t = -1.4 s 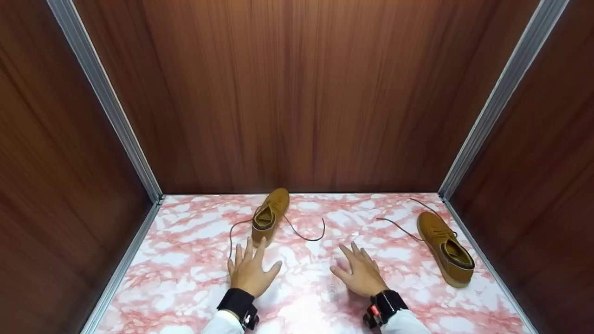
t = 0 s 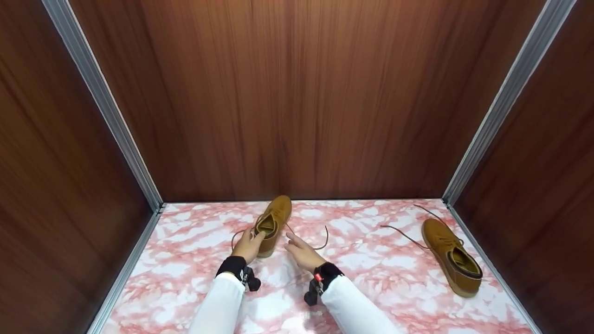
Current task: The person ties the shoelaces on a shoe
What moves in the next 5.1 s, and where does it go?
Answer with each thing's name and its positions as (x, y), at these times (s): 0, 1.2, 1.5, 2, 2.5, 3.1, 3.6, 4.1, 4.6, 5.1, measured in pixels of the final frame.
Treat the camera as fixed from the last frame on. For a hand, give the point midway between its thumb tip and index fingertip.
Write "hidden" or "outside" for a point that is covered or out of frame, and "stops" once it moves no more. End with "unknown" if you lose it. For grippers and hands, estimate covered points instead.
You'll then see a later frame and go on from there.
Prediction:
tan suede shoe: (272, 225) (274, 225) (275, 227) (280, 234) (284, 239) (294, 251) (304, 266) (308, 276) (308, 280) (309, 282)
brown shoelace: (283, 223) (279, 219) (280, 220) (282, 224) (286, 229) (295, 239) (303, 252) (309, 262) (308, 265) (309, 267)
left hand: (262, 225) (268, 228) (272, 229) (281, 236) (286, 242) (296, 255) (306, 272) (311, 284) (307, 290) (306, 292)
right hand: (291, 235) (289, 229) (293, 229) (296, 233) (299, 240) (308, 253) (319, 271) (325, 284) (327, 287) (327, 293)

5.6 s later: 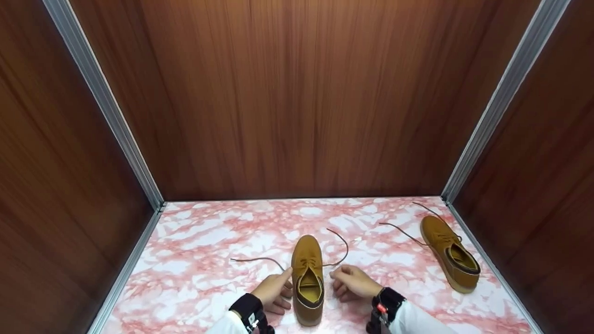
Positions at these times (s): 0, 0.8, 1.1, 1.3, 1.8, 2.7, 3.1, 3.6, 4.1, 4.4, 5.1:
brown shoelace: (309, 263) (310, 264) (310, 264) (310, 264) (310, 264) (310, 264) (312, 263) (315, 261) (316, 261) (318, 260) (323, 251)
left hand: (297, 275) (297, 272) (297, 271) (299, 271) (296, 273) (294, 239) (310, 230) (318, 244) (310, 247) (313, 247) (317, 251)
right hand: (336, 273) (348, 251) (350, 255) (352, 257) (353, 261) (354, 259) (353, 256) (353, 255) (356, 247) (351, 237) (330, 214)

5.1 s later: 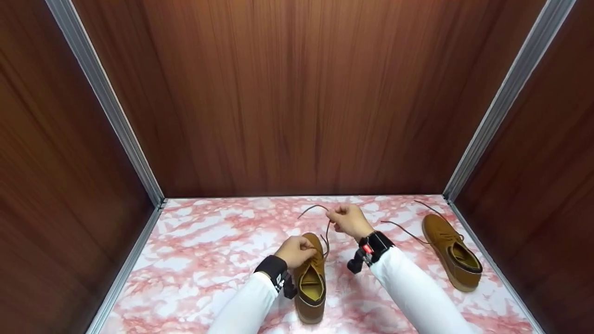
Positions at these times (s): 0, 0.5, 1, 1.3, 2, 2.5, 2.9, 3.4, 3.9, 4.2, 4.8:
right hand: (332, 212) (325, 205) (336, 213) (343, 233) (334, 260) (336, 261) (341, 257) (346, 251) (344, 243) (342, 241) (339, 232)

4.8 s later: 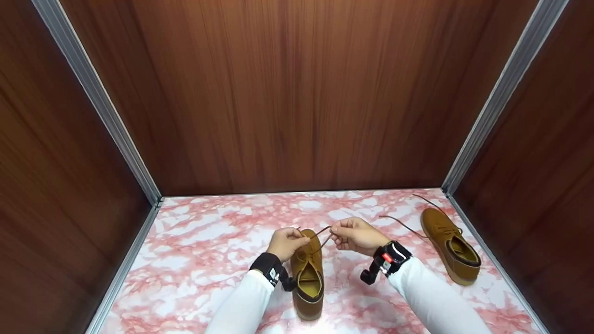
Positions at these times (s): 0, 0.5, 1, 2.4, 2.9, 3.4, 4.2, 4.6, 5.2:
brown shoelace: (313, 243) (312, 244) (309, 247) (304, 253) stops
left hand: (311, 237) (312, 237) (310, 239) (303, 248) stops
right hand: (336, 229) (326, 238) (320, 248) (333, 241) (319, 239) (316, 244) (315, 249) (313, 248) (319, 240)

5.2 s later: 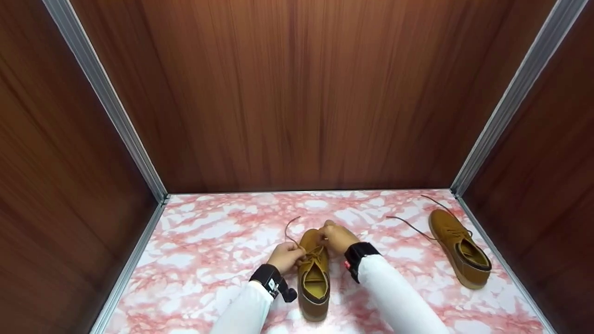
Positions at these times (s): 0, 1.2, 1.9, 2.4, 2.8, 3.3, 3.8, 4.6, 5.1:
left hand: (310, 251) (310, 248) (308, 233) (303, 225) (302, 223) (296, 225) (293, 229) (292, 234) (290, 239)
right hand: (326, 240) (350, 209) (340, 219) (336, 223) (343, 220) (346, 218) (348, 223) (358, 227) (361, 231)

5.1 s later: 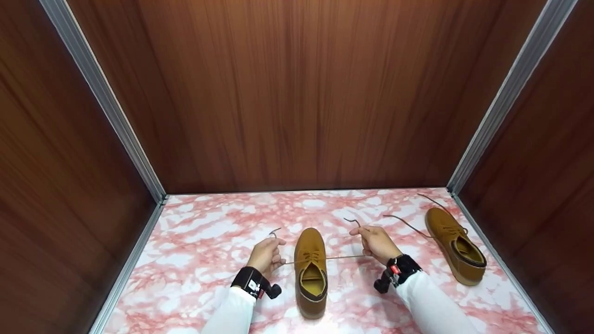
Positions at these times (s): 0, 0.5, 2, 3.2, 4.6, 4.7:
brown shoelace: (312, 259) (312, 259) (313, 256) (310, 252) (305, 249) (305, 249)
left hand: (288, 238) (294, 243) (297, 254) (294, 259) (299, 253) (300, 253)
right hand: (358, 229) (353, 230) (351, 222) (316, 217) (313, 263) (313, 263)

